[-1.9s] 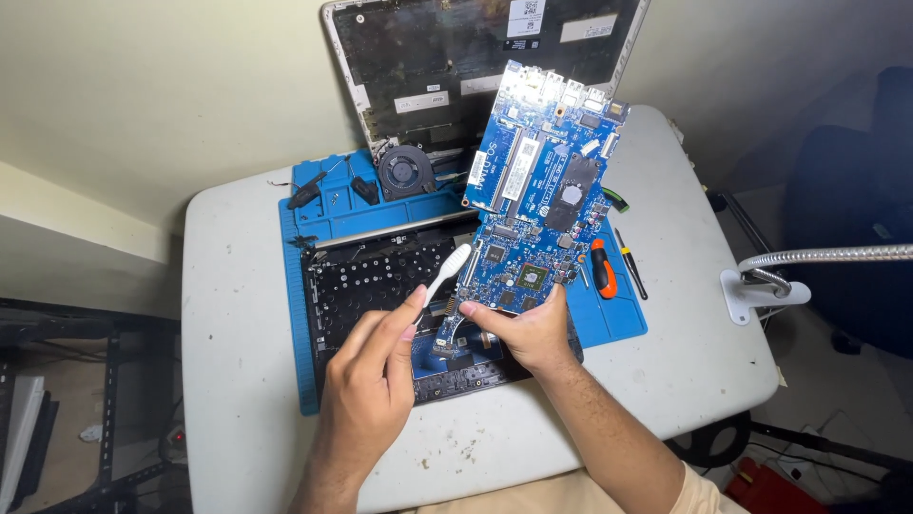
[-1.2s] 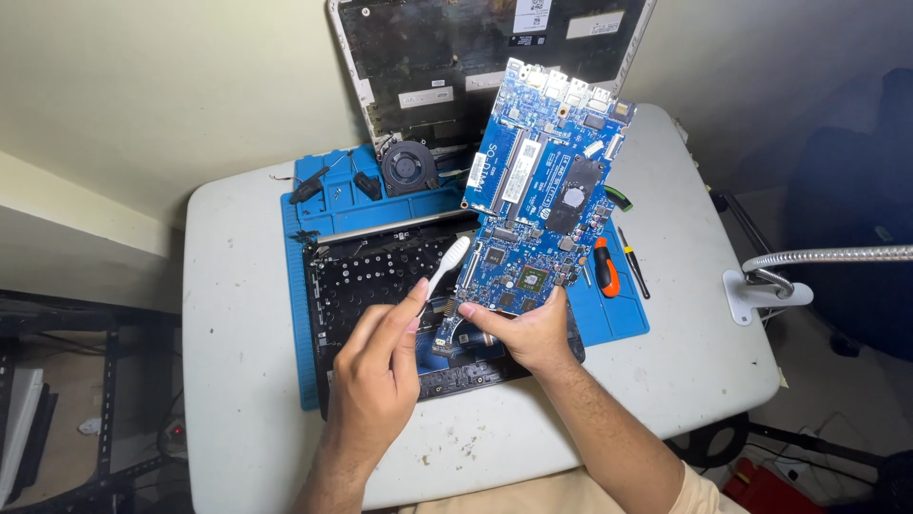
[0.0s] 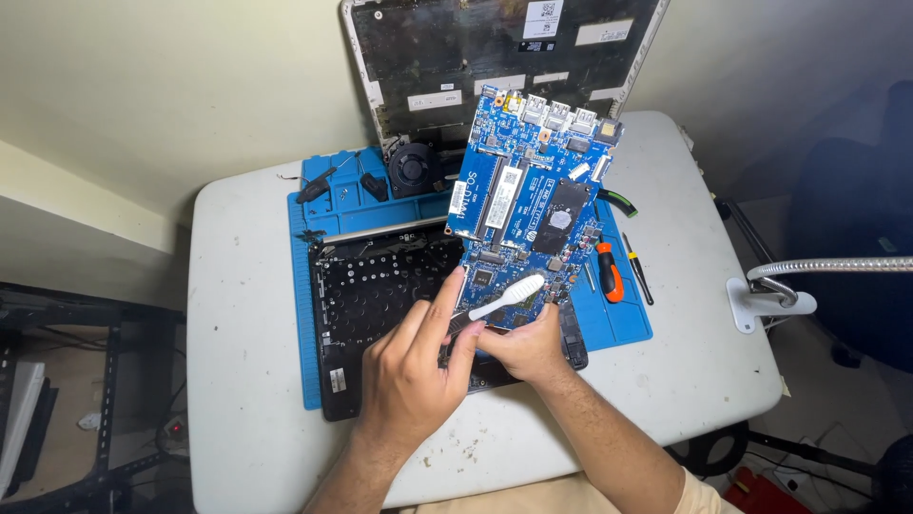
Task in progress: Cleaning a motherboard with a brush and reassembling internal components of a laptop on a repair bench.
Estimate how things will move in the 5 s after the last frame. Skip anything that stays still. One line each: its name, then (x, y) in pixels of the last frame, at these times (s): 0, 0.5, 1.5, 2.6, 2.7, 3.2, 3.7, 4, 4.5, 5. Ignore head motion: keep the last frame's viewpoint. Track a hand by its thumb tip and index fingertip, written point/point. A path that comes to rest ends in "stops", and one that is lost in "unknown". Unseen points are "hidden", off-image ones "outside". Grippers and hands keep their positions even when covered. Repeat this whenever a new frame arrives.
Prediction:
blue laptop motherboard: (528, 211) (518, 215) (516, 207) (541, 196) (545, 197) (513, 218) (481, 242) (484, 242) (498, 233) (424, 291)
white and black toothbrush: (479, 311) (457, 303) (429, 284) (441, 298) (456, 309) (436, 325) (435, 328) (437, 327) (453, 390) (416, 383)
left hand: (477, 322)/(459, 272) (473, 333)/(458, 281) (412, 321)/(412, 267) (403, 340)/(434, 299) (415, 350)/(446, 308) (397, 357)/(425, 324) (405, 356)/(423, 324) (405, 353)/(425, 322) (456, 414)/(453, 356) (434, 356)/(449, 337)
right hand: (468, 318)/(478, 290) (458, 326)/(471, 296) (460, 323)/(483, 281) (473, 310)/(503, 258) (478, 309)/(505, 258) (497, 339)/(510, 258) (516, 366)/(483, 279) (514, 367)/(485, 278) (523, 360)/(494, 274) (502, 398)/(438, 313)

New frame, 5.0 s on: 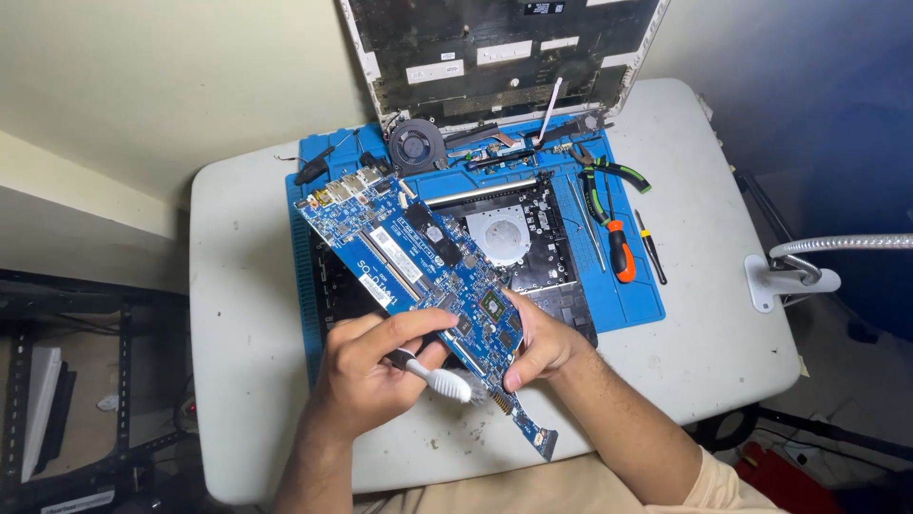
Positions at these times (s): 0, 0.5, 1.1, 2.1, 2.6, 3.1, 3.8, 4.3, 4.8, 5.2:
blue laptop motherboard: (425, 274) (426, 272) (423, 277) (467, 213) (464, 216) (465, 214) (465, 215) (452, 224) (446, 228) (447, 230)
white and black toothbrush: (418, 370) (420, 351) (421, 389) (382, 303) (374, 298) (378, 302) (376, 304) (362, 289) (352, 283) (358, 289)
left hand: (436, 341)/(451, 323) (421, 338)/(448, 325) (428, 330)/(443, 336) (436, 310)/(432, 302) (430, 306)/(432, 301) (426, 310)/(431, 306) (431, 311)/(431, 303) (415, 294)/(420, 290) stops
right hand: (507, 384)/(440, 296) (506, 379)/(441, 293) (509, 383)/(438, 294) (452, 339)/(463, 277) (456, 342)/(471, 285) (455, 339)/(477, 284) (453, 339)/(475, 285) (446, 343)/(456, 298) stops

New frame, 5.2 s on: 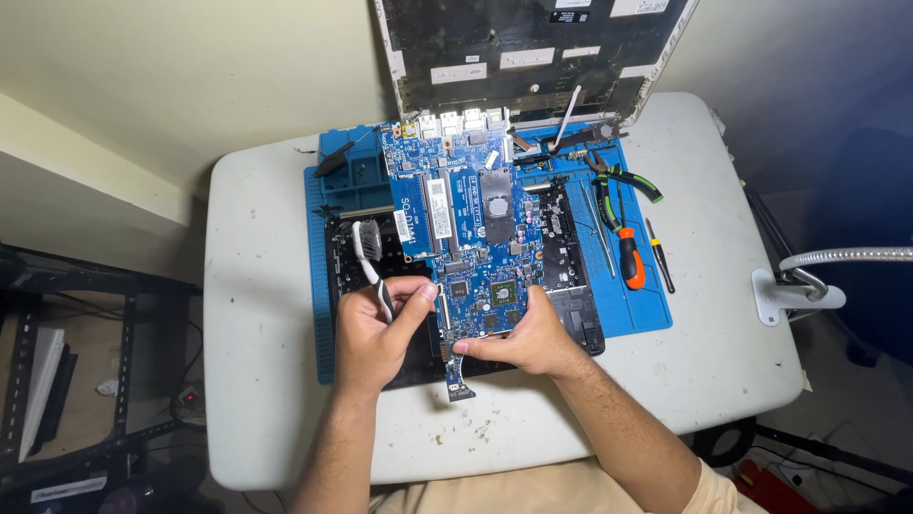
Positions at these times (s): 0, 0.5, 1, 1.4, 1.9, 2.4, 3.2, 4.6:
blue laptop motherboard: (465, 226) (478, 214) (472, 217) (468, 215) (469, 226) (458, 301) (454, 289) (480, 275)
white and black toothbrush: (375, 278) (395, 283) (392, 287) (396, 297) (378, 301) (337, 293) (308, 255) (336, 231)
left hand: (431, 290)/(433, 285) (448, 311)/(440, 294) (442, 298)/(443, 298) (446, 305)/(452, 306) (413, 311)/(419, 302) (375, 326)/(389, 321) (333, 278)/(373, 240) (376, 255)/(403, 232)
right hand: (456, 342)/(470, 299) (465, 330)/(484, 282) (462, 336)/(477, 288) (478, 327)/(484, 293) (475, 352)/(451, 319) (570, 277)/(542, 234) (559, 301)/(564, 268) (608, 283)/(579, 260)

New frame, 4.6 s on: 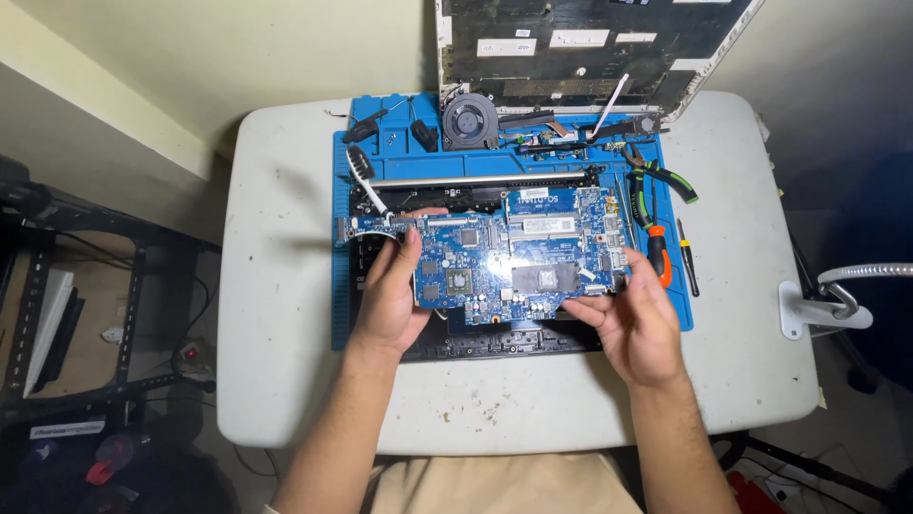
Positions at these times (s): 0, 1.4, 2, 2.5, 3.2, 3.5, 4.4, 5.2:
blue laptop motherboard: (514, 257) (496, 284) (506, 232) (454, 206) (294, 127) (258, 102) (372, 61) (380, 55)
white and black toothbrush: (374, 197) (378, 235) (338, 231) (288, 208) (163, 166) (121, 146) (268, 38) (291, 43)
left hand: (412, 226)/(439, 206) (418, 270)/(439, 262) (390, 258)/(406, 248) (355, 223)/(357, 207) (215, 166)/(214, 153) (174, 145)/(174, 132) (305, 61)/(306, 52) (322, 55)/(320, 40)
right hand: (643, 278)/(613, 252) (624, 332)/(562, 272) (607, 268)/(602, 246) (595, 235)/(576, 217) (598, 268)/(595, 251) (594, 276)/(600, 259) (568, 285)/(578, 263) (563, 286)/(573, 264)

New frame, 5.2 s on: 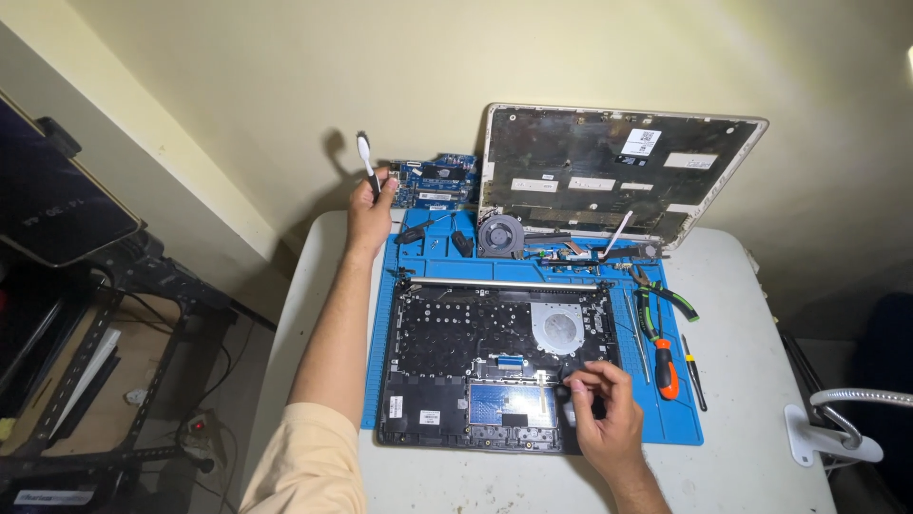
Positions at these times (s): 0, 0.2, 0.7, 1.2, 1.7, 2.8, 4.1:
white and black toothbrush: (369, 171) (366, 176) (360, 181) (363, 174) (369, 176) (494, 307) (498, 316)
left hand: (392, 181)/(391, 170) (389, 187)/(389, 178) (385, 193)/(385, 184) (389, 193)/(391, 185) (392, 198)/(384, 184) (470, 322)/(479, 308) (478, 326)/(487, 315)
right hand: (577, 386)/(586, 367) (576, 386)/(586, 366) (576, 386)/(586, 367) (576, 386)/(586, 366) (572, 387)/(581, 366) (582, 269)/(582, 256) (576, 268)/(577, 254)

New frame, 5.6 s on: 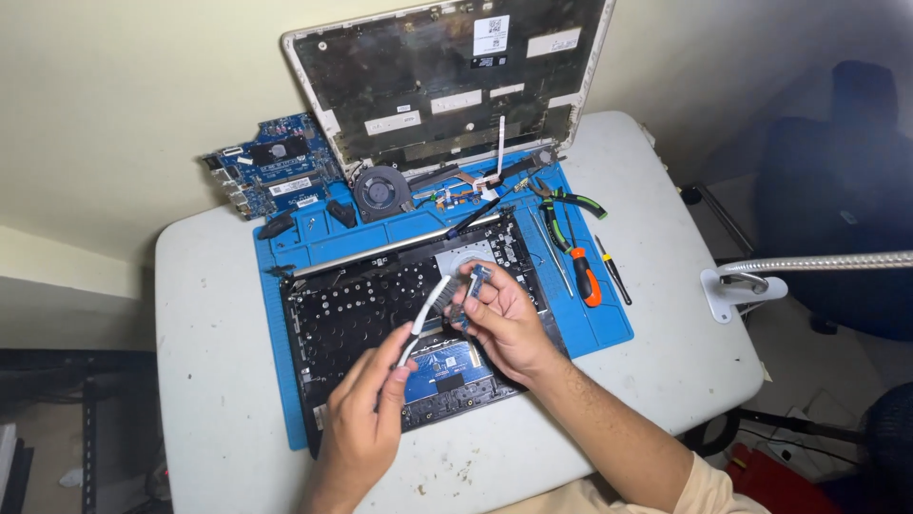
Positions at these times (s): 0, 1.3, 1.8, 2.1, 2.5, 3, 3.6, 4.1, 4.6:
white and black toothbrush: (418, 326) (429, 341) (427, 346) (426, 350) (421, 348) (427, 354) (388, 347) (420, 360) (408, 345)
small narrow circuit board: (471, 293) (479, 295) (477, 294) (476, 295) (457, 313) (464, 315) (443, 341) (454, 335) (451, 327)
left hand: (398, 371)/(408, 328) (416, 387)/(422, 340) (413, 394)/(419, 347) (412, 397)/(416, 350) (408, 395)/(413, 349) (412, 402)/(417, 355) (375, 382)/(379, 345) (386, 400)/(412, 363) (371, 386)/(400, 347)
right hand: (463, 303)/(462, 270) (469, 303)/(482, 284) (466, 302)/(479, 285) (459, 308)/(474, 288) (443, 328)/(458, 307) (450, 329)/(463, 306) (442, 337)/(435, 335) (460, 324)/(433, 318) (456, 318)/(428, 317)

